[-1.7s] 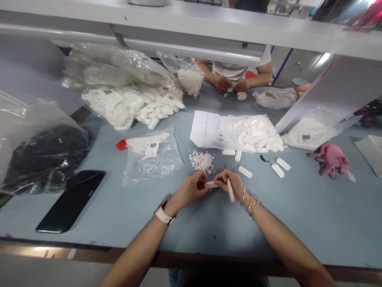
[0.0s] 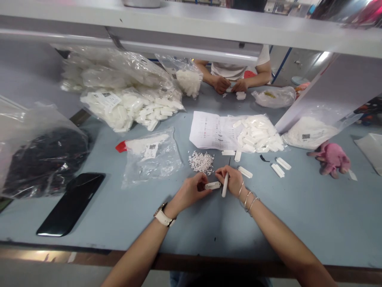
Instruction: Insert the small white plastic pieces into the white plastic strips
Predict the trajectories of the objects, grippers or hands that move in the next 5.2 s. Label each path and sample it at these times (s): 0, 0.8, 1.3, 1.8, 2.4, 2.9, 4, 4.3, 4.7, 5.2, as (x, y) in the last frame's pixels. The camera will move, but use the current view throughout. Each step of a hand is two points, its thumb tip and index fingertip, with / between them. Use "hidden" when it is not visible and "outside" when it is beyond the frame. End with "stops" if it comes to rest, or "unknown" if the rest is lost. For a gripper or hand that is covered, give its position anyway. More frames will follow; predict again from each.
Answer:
right hand: (216, 174)/(223, 179) (216, 179)/(227, 178) (214, 181)/(225, 180) (214, 184)/(223, 179) (218, 175)/(220, 180) (219, 173)/(225, 175) (216, 179)/(226, 178) (217, 178)/(226, 177) (217, 177)/(228, 176) (215, 180)/(225, 177)

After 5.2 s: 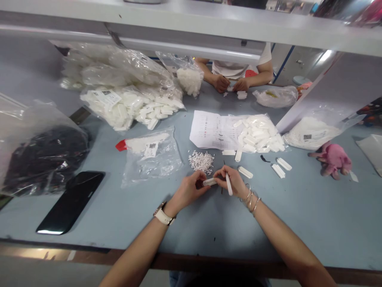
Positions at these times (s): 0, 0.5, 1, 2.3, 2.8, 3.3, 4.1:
white-handled pick tool: (228, 183) (226, 181) (221, 184) (223, 190) (221, 192) stops
right hand: (215, 180)/(225, 177) (218, 174)/(222, 178) (218, 175)/(217, 180) (217, 178)/(219, 184) (217, 178)/(216, 187) stops

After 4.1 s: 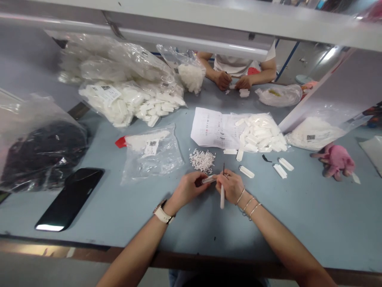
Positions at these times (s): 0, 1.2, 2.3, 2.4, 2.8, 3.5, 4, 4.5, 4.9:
white-handled pick tool: (223, 194) (217, 176) (232, 184) (231, 185) (225, 191) (220, 195) (218, 202) (230, 182) (227, 178)
right hand: (217, 181)/(216, 187) (210, 170)/(213, 172) (220, 174)/(229, 179) (219, 176)/(228, 179) (214, 182)/(222, 185) (211, 181)/(216, 190) (210, 189)/(209, 194) (225, 171)/(223, 175) (222, 168)/(224, 174)

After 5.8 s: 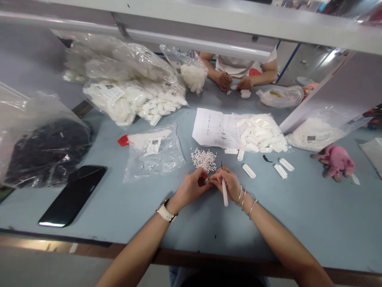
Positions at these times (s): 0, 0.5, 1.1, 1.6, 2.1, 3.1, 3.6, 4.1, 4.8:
white-handled pick tool: (224, 191) (225, 192) (219, 198) (233, 178) (229, 180) (221, 195) (227, 192) (229, 181) (231, 184)
right hand: (212, 180)/(221, 185) (214, 181)/(221, 186) (213, 186)/(212, 191) (225, 170)/(231, 173) (224, 175)/(228, 176) (213, 181)/(217, 189) (219, 178)/(222, 185) (221, 172)/(226, 177) (217, 176)/(227, 178)

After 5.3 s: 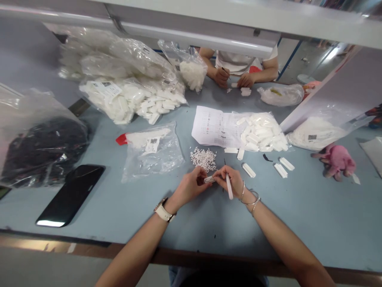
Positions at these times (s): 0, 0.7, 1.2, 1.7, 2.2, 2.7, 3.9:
right hand: (215, 178)/(225, 178) (215, 178)/(225, 178) (213, 179)/(223, 176) (213, 181)/(223, 179) (218, 173)/(224, 178) (220, 170)/(220, 176) (217, 176)/(226, 179)

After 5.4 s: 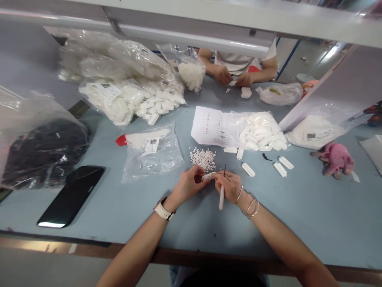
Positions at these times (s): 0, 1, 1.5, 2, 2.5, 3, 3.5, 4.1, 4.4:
white-handled pick tool: (222, 195) (228, 183) (227, 186) (226, 188) (221, 192) (226, 189) (229, 179) (227, 184) (227, 185)
right hand: (216, 180)/(208, 180) (220, 172)/(225, 176) (217, 174)/(222, 181) (216, 175)/(222, 182) (216, 178)/(215, 186) (221, 176)/(219, 182) (223, 169)/(228, 175) (219, 173)/(224, 179) (218, 173)/(224, 179)

